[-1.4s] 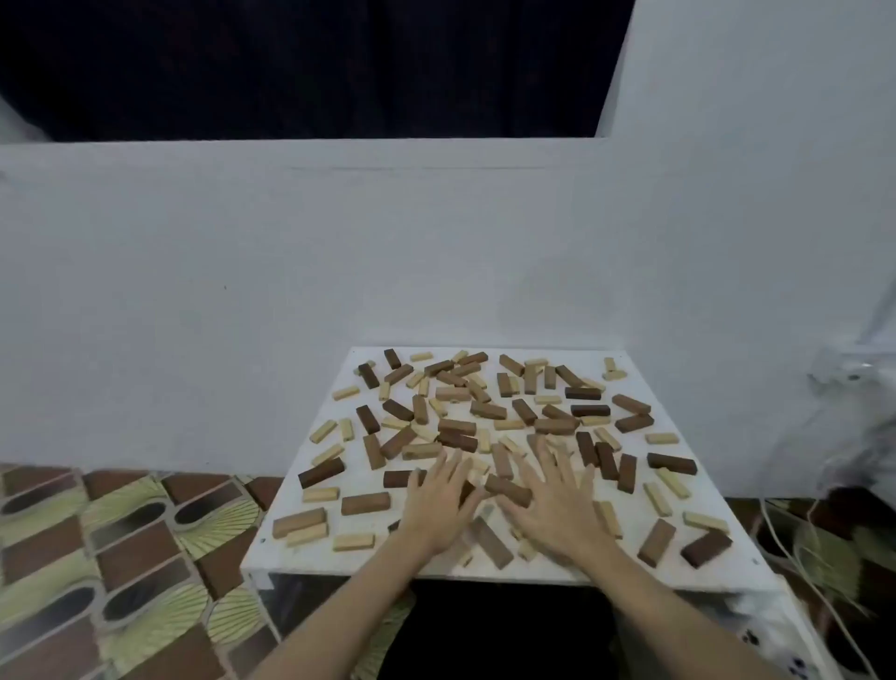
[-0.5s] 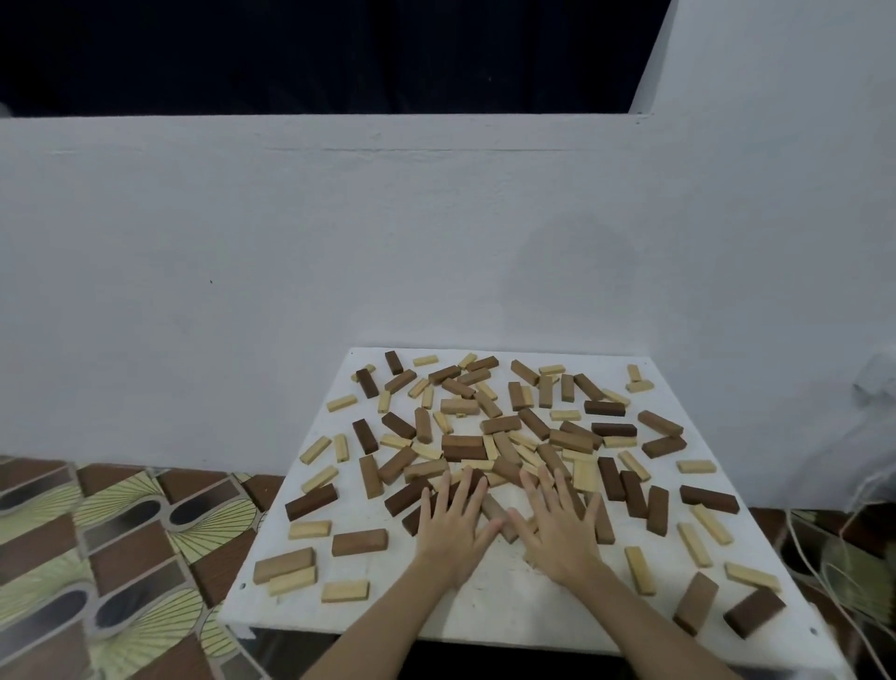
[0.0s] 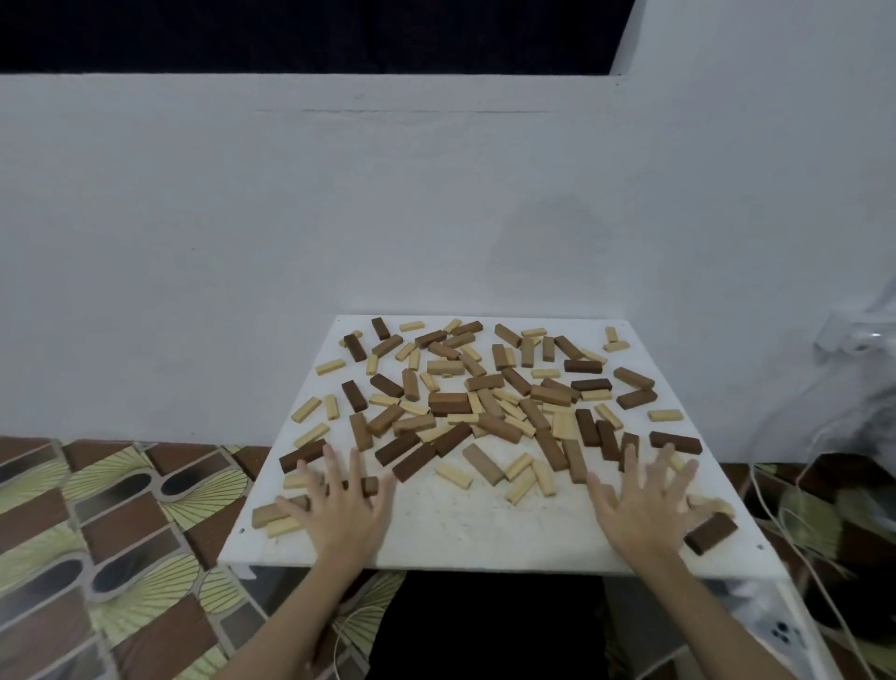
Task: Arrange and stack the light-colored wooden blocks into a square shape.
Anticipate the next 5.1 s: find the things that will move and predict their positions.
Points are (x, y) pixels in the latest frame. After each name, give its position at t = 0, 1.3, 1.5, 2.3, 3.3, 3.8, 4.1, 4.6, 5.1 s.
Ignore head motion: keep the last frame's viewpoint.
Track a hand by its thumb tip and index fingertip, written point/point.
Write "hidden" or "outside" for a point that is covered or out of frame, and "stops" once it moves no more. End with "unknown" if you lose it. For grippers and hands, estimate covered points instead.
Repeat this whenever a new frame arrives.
pile of light and dark wooden blocks: (487, 414) (490, 405) (490, 400) (491, 401) (487, 399) (485, 397) (483, 396) (486, 387) (486, 388)
left hand: (388, 470)/(353, 442) (380, 443)/(343, 423) (417, 438)/(381, 408) (401, 405)/(375, 389) (361, 341)/(344, 332) (404, 333)/(392, 322) (430, 335)/(425, 327) (458, 331)/(451, 321) (497, 467)/(486, 445)
right hand: (592, 473)/(632, 445) (584, 449)/(624, 428) (562, 435)/(602, 419) (587, 409)/(623, 410) (582, 353)/(604, 339) (564, 333)/(571, 325) (534, 333)/(530, 323) (509, 342)/(509, 325) (502, 484)/(510, 452)

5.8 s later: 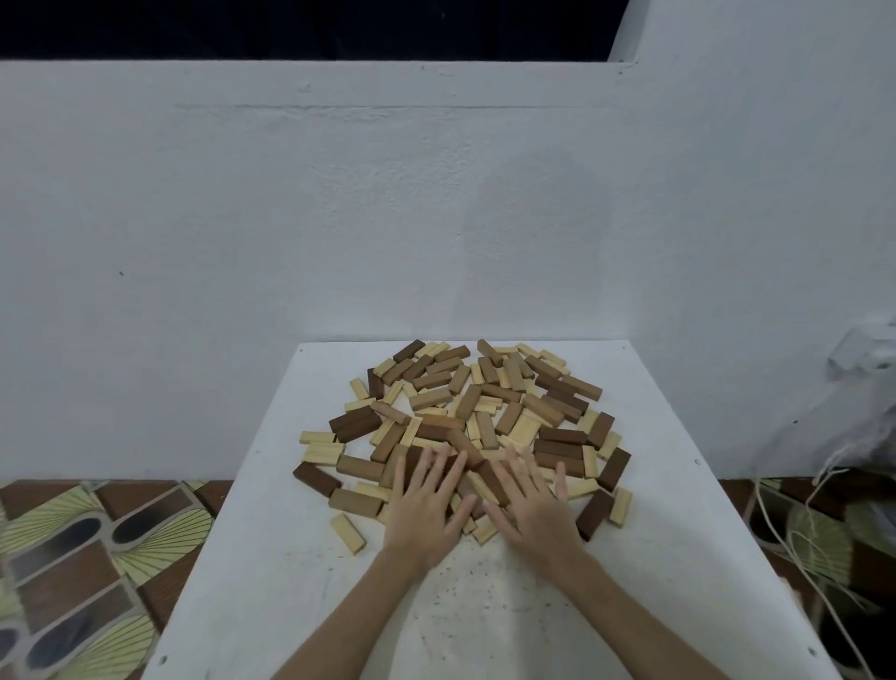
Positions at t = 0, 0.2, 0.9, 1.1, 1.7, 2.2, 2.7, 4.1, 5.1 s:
set of three light wooden blocks: hidden (488, 522) (488, 522) (488, 522) (489, 522) (495, 542) (492, 553) (474, 564) (352, 593)
left hand: (474, 491)/(462, 449) (416, 486)/(389, 445) (445, 487)/(409, 448) (431, 484)/(416, 463) (491, 544)/(473, 507) (505, 570)/(479, 513) (505, 595)/(489, 509) (477, 603)/(477, 518) (343, 635)/(342, 536)
right hand: (489, 492)/(498, 476) (527, 489)/(576, 453) (521, 475)/(567, 452) (522, 478)/(545, 453) (522, 551)/(512, 529) (519, 552)/(514, 515) (528, 572)/(521, 518) (472, 603)/(472, 506) (339, 632)/(355, 523)

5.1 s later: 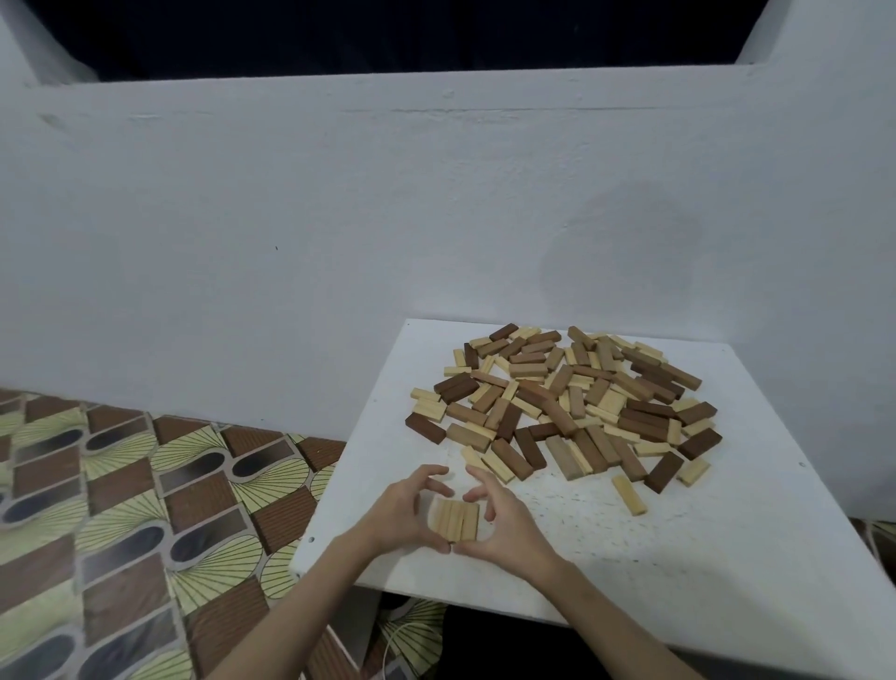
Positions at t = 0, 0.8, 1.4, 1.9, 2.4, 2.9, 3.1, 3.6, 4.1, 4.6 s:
set of three light wooden blocks: (456, 520) (436, 514) stops
set of three light wooden blocks: hidden hidden hidden hidden (485, 465) (486, 465) (493, 467) (546, 512) (566, 517) (572, 510)
left hand: (450, 550)/(451, 472) (431, 543)/(431, 470) (432, 541)/(431, 467) (432, 542)/(432, 466) (437, 538)/(432, 460) (469, 478)/(478, 456) (464, 469)/(490, 440) (526, 511)/(533, 493) (547, 537)/(546, 478) (559, 525)/(546, 476)
right hand: (448, 545)/(463, 463) (427, 534)/(444, 459) (425, 536)/(444, 458) (430, 533)/(444, 459) (431, 534)/(451, 453) (605, 492)/(602, 461) (619, 508)/(623, 469) (615, 526)/(607, 485) (566, 549)/(581, 475) (575, 537)/(600, 468)

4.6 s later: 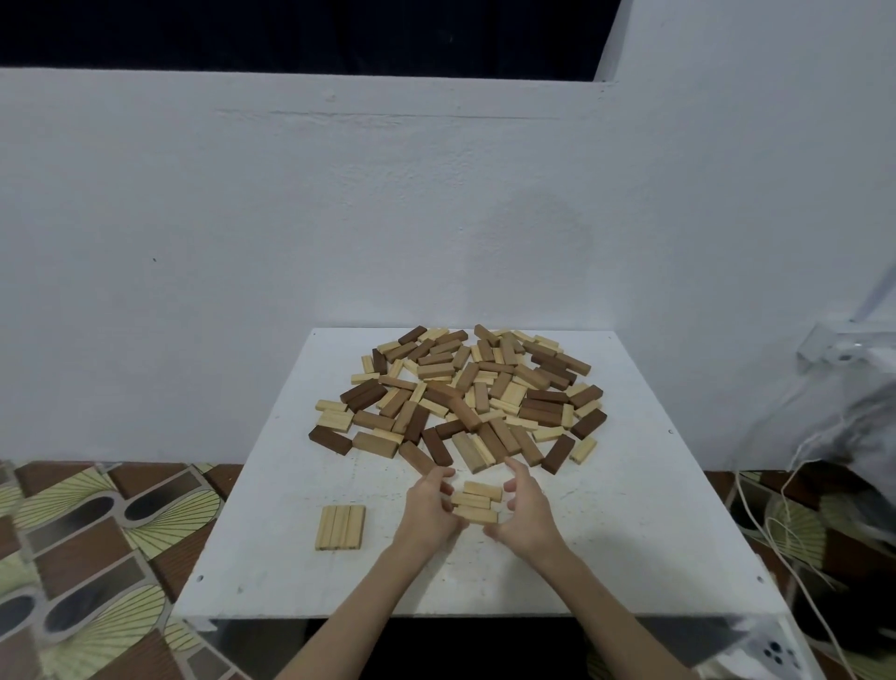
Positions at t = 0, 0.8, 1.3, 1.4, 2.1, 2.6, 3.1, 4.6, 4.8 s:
set of three light wooden blocks: (476, 502) (479, 491) (479, 489) (480, 489) (481, 489) (481, 489) (481, 488) (352, 510) (346, 515)
left hand: (466, 518)/(454, 472) (467, 509)/(455, 468) (466, 503)/(454, 467) (468, 503)/(455, 468) (466, 500)/(454, 466) (469, 498)/(450, 465) (466, 498)/(450, 465) (332, 522)/(317, 489) (323, 528)/(311, 492)
right hand: (481, 527)/(503, 457) (502, 502)/(507, 467) (505, 496)/(507, 469) (507, 495)/(508, 470) (502, 494)/(511, 468) (501, 493)/(512, 467) (504, 496)/(512, 470) (375, 518)/(385, 489) (367, 525)/(378, 495)

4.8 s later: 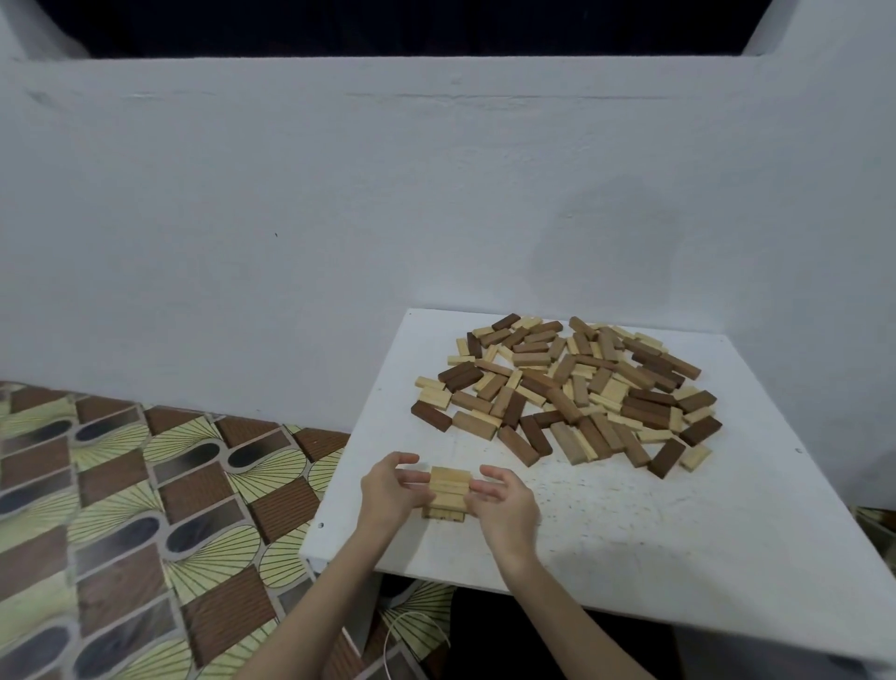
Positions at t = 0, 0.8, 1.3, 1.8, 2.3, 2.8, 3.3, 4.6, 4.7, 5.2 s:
left hand: (429, 497)/(417, 462) (426, 506)/(414, 472) (417, 475)/(404, 459) (413, 443)/(412, 466) (439, 526)/(438, 439) (439, 524)/(447, 442) (441, 523)/(446, 443) (426, 450)/(413, 457) stops
right hand: (471, 502)/(481, 474) (467, 508)/(476, 478) (480, 484)/(490, 464) (483, 455)/(479, 461) (454, 519)/(467, 432) (448, 528)/(447, 431) (450, 524)/(445, 432) (476, 467)/(494, 453) (473, 465)/(491, 453) (468, 464)/(480, 466)

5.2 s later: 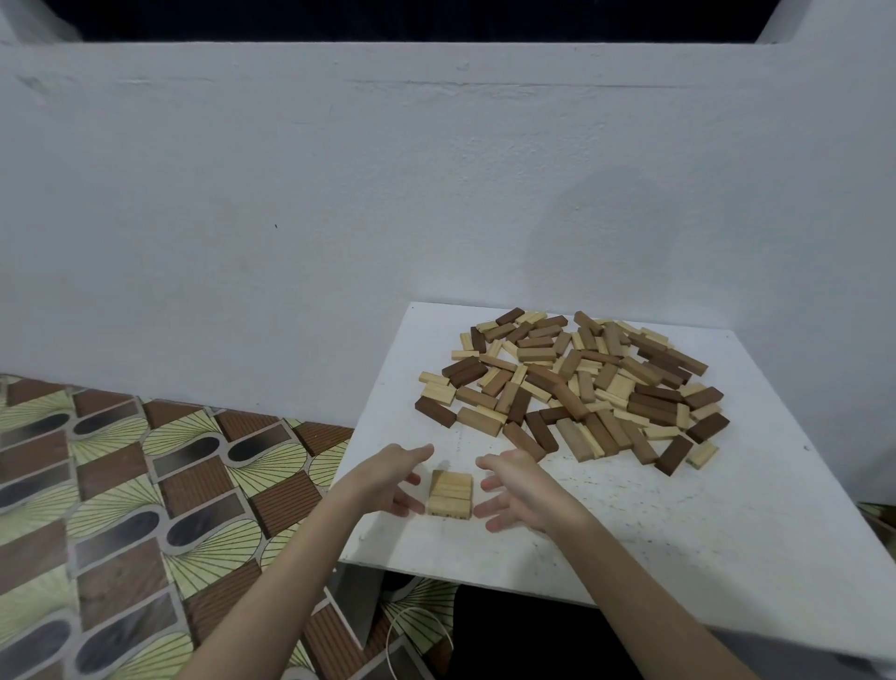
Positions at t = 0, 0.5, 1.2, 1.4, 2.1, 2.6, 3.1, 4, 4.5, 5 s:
set of three light wooden blocks: (438, 388) (438, 388) (438, 388) (445, 392) (442, 389) (444, 388) (493, 395) (600, 496) (593, 502) (593, 499)
left hand: (434, 445)/(415, 454) (437, 445)/(419, 456) (433, 421)/(445, 418) (432, 391)/(436, 386) (435, 403)/(431, 364) (441, 403)/(430, 350) (510, 416)/(481, 360) (619, 499)/(568, 471) (575, 528)/(572, 461) (584, 524)/(589, 462)
right hand: (474, 461)/(486, 463) (475, 463)/(486, 461) (521, 451)/(508, 443) (503, 418)/(490, 417) (449, 398)/(449, 374) (447, 397)/(443, 368) (502, 396)/(502, 389) (599, 488)/(595, 480) (608, 532)/(612, 478) (599, 524)/(600, 475)

